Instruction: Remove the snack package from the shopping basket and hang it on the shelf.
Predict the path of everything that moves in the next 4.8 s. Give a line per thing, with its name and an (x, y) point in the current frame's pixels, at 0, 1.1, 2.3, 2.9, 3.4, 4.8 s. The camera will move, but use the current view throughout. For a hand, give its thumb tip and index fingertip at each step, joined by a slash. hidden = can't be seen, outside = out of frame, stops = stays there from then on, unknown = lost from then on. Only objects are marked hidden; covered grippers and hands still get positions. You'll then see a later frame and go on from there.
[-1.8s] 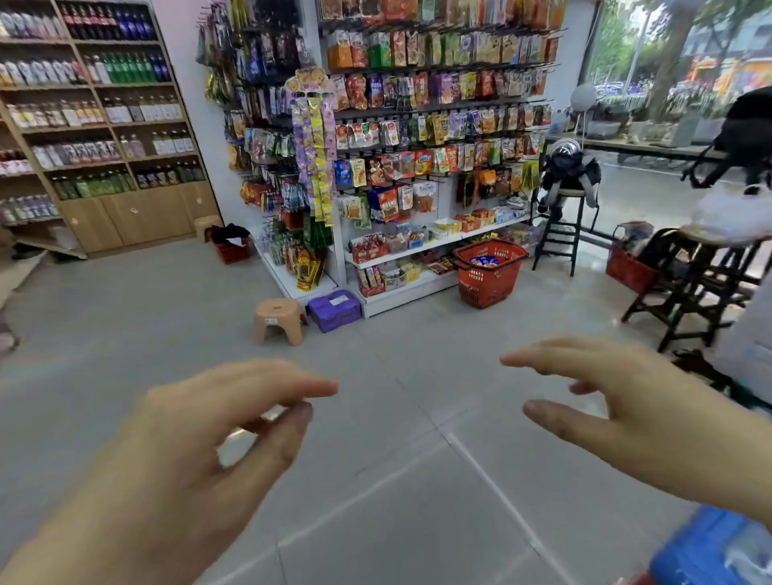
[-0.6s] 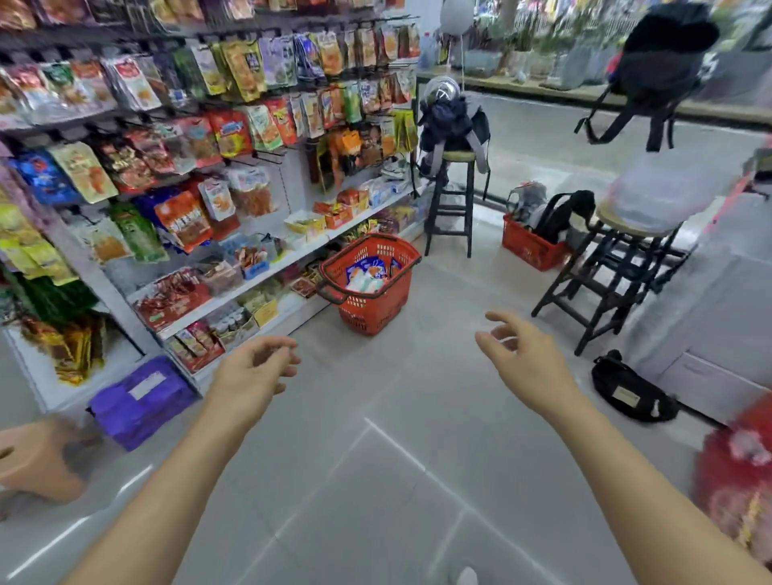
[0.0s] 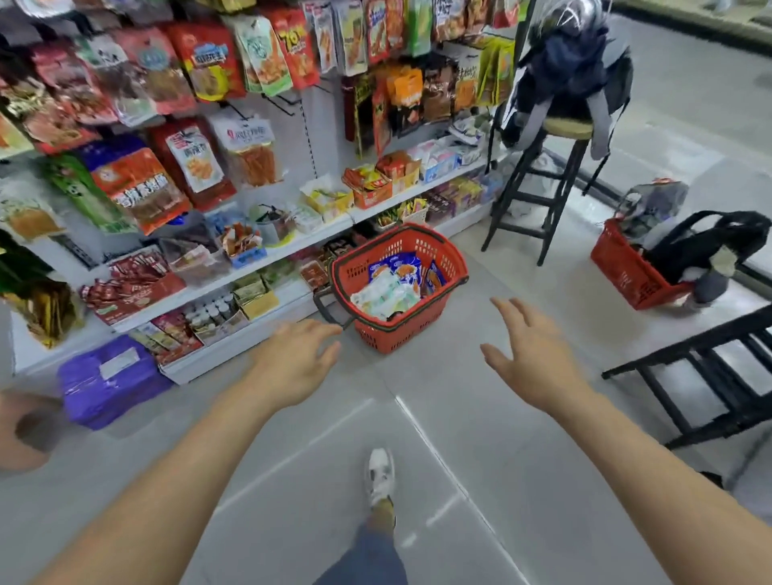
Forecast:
white and mint-green snack packet: hidden (393, 277) (402, 263) (395, 281) (400, 270) (375, 265)
white and mint-green snack packet: hidden hidden hidden (401, 263) (410, 260) (378, 249)
blue spicy cabbage snack bag: hidden (397, 260) (397, 260) (410, 270) (415, 257) (417, 249)
left hand: (338, 339)/(342, 324) (391, 286)/(386, 278) (400, 265)/(396, 262) (395, 278)/(395, 275) (402, 268)/(400, 261) (373, 256)/(367, 251)
right hand: (483, 343)/(496, 297) (394, 267)/(392, 261) (395, 248)/(393, 256) (416, 263)/(416, 264) (407, 253)/(400, 249) (412, 241)/(406, 234)

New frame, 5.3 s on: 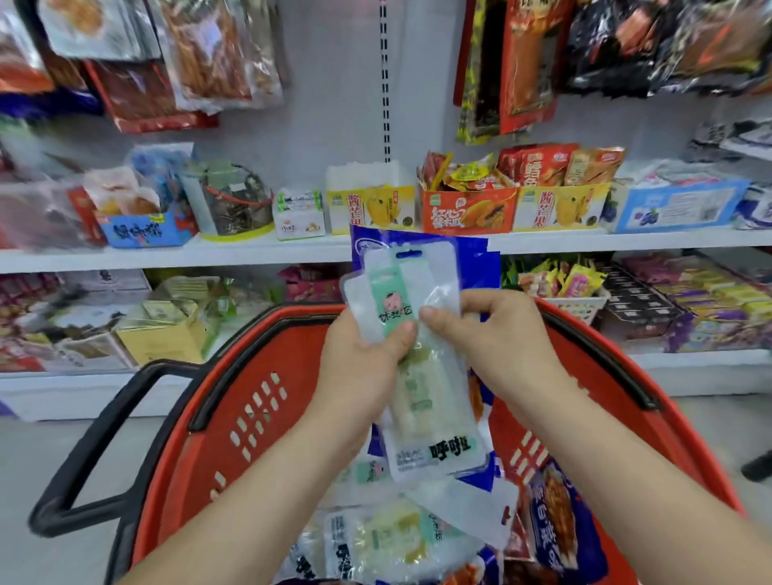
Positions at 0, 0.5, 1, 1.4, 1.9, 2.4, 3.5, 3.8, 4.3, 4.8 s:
white and mint-green snack packet: (422, 362) (424, 356) outside hidden hidden hidden hidden hidden hidden hidden
white and mint-green snack packet: (368, 316) (300, 221) outside hidden hidden hidden hidden hidden hidden hidden
blue spicy cabbage snack bag: (468, 356) (469, 332) (425, 78) hidden hidden hidden hidden hidden hidden hidden
blue spicy cabbage snack bag: (464, 332) (460, 308) outside hidden hidden hidden hidden hidden hidden hidden
left hand: (410, 320)/(415, 291) (405, 264)/(381, 269) outside unknown
right hand: (421, 306)/(416, 308) (412, 298)/(425, 312) (449, 23)/outside unknown

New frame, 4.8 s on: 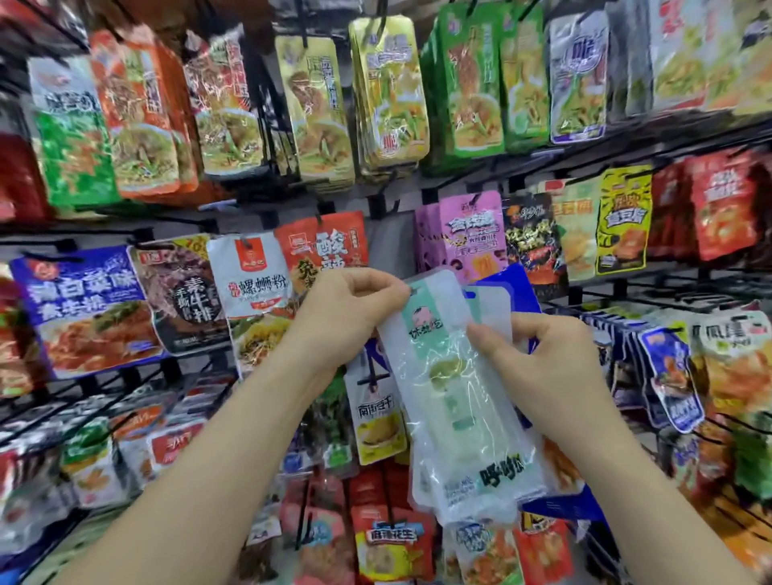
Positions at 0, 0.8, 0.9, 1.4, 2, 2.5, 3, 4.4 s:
white and mint-green snack packet: (456, 392) (420, 278) (423, 280) (419, 278) (413, 275) hidden hidden hidden
white and mint-green snack packet: (501, 392) (463, 316) (469, 316) (462, 319) (581, 345) (525, 369) (451, 325) (414, 289)
blue spicy cabbage snack bag: (531, 404) (509, 342) (513, 342) (502, 343) (552, 389) (491, 376) (492, 421) (480, 389)
blue spicy cabbage snack bag: hidden hidden hidden hidden (515, 373) (455, 368) (451, 414) (447, 388)
left hand: (409, 288)/(413, 298) (406, 187)/(404, 194) (401, 191)/(407, 196) (402, 242)/(388, 204) (394, 245)/(379, 225) (457, 240)/(455, 253) (412, 225)/(415, 235) (407, 192)/(404, 196)
right hand: (465, 321)/(476, 358) (447, 229)/(493, 244) (444, 231)/(493, 244) (438, 239)/(477, 251) (538, 264)/(594, 305) (494, 279)/(537, 323) (452, 278)/(465, 319) (435, 269)/(454, 301)

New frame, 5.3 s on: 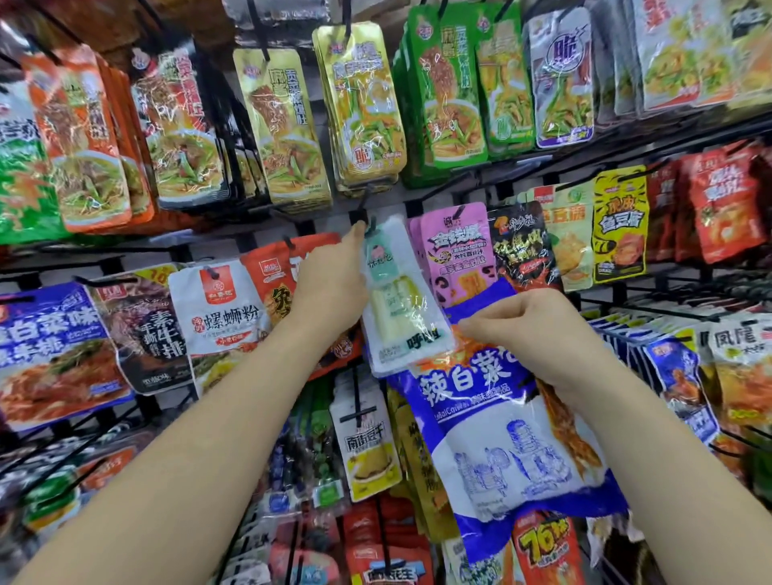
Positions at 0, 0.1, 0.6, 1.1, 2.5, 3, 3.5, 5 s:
white and mint-green snack packet: (398, 297) (396, 296) (401, 297) (389, 295) (383, 306) (383, 306) (383, 306) hidden
blue spicy cabbage snack bag: (501, 422) (507, 415) (556, 428) (532, 404) outside outside outside outside
blue spicy cabbage snack bag: (490, 431) (496, 432) (526, 434) (502, 409) hidden hidden outside outside
left hand: (353, 269)/(353, 212) (347, 269)/(354, 211) (393, 300)/(386, 256) (382, 303)/(394, 263) unknown
right hand: (452, 321)/(457, 330) (462, 322)/(467, 328) (534, 345)/(528, 328) (531, 332)/(546, 277) (725, 531)/(680, 526) outside outside outside

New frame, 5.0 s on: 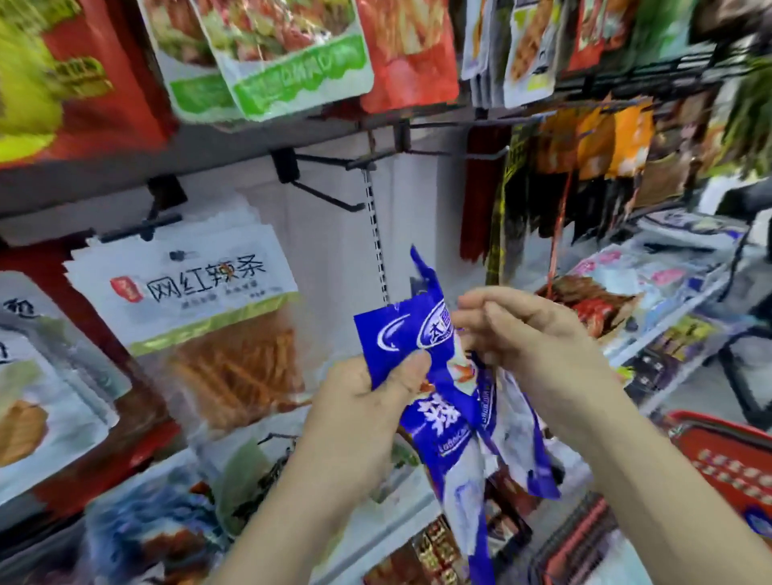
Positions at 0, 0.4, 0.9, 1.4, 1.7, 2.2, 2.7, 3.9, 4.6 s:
blue spicy cabbage snack bag: (434, 416) (424, 365) (314, 347) (328, 337) (325, 326) (322, 346) (331, 329) (359, 264) (340, 247)
blue spicy cabbage snack bag: (489, 392) (451, 427) (478, 311) (419, 317) (411, 297) (363, 268) (425, 356) stops
left hand: (427, 347)/(446, 368) (423, 347)/(438, 372) (302, 335)/(337, 320) (326, 240)/(323, 249) (329, 212)/(310, 240) (295, 250)/(281, 221) (289, 255)/(319, 257) (302, 265)/(312, 237) (314, 294)/(300, 286)
right hand: (467, 313)/(445, 308) (402, 405)/(389, 306) (450, 247)/(445, 225) (368, 207)/(379, 218) (364, 198)/(376, 207) (348, 193)/(363, 211) (407, 287)/(385, 299) (383, 203)/(380, 214) (359, 219)/(361, 223)

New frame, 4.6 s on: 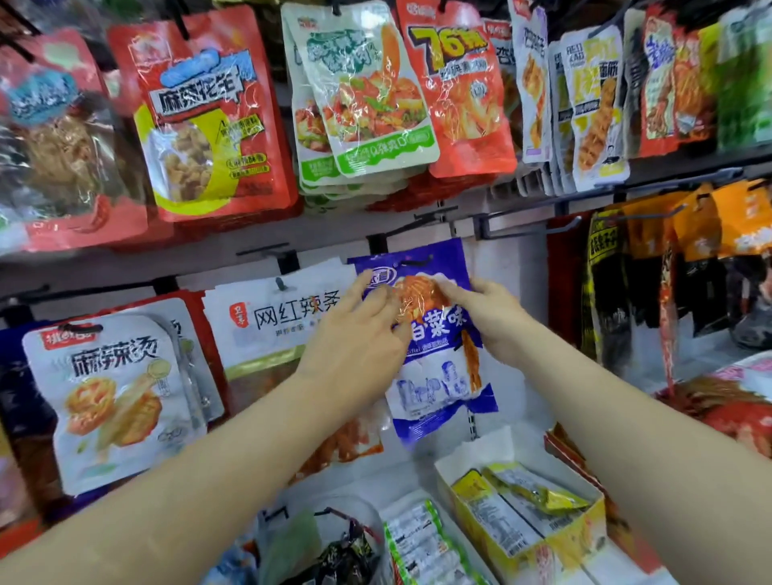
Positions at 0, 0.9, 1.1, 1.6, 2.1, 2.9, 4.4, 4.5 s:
blue spicy cabbage snack bag: (425, 338) (406, 315) (412, 304) (412, 304) hidden hidden hidden hidden
left hand: (384, 339)/(374, 337) (429, 402)/(431, 379) (472, 413)/(484, 404) outside outside outside outside outside
right hand: (434, 284)/(436, 291) (467, 307)/(471, 295) (499, 374)/(493, 366) outside outside outside outside outside

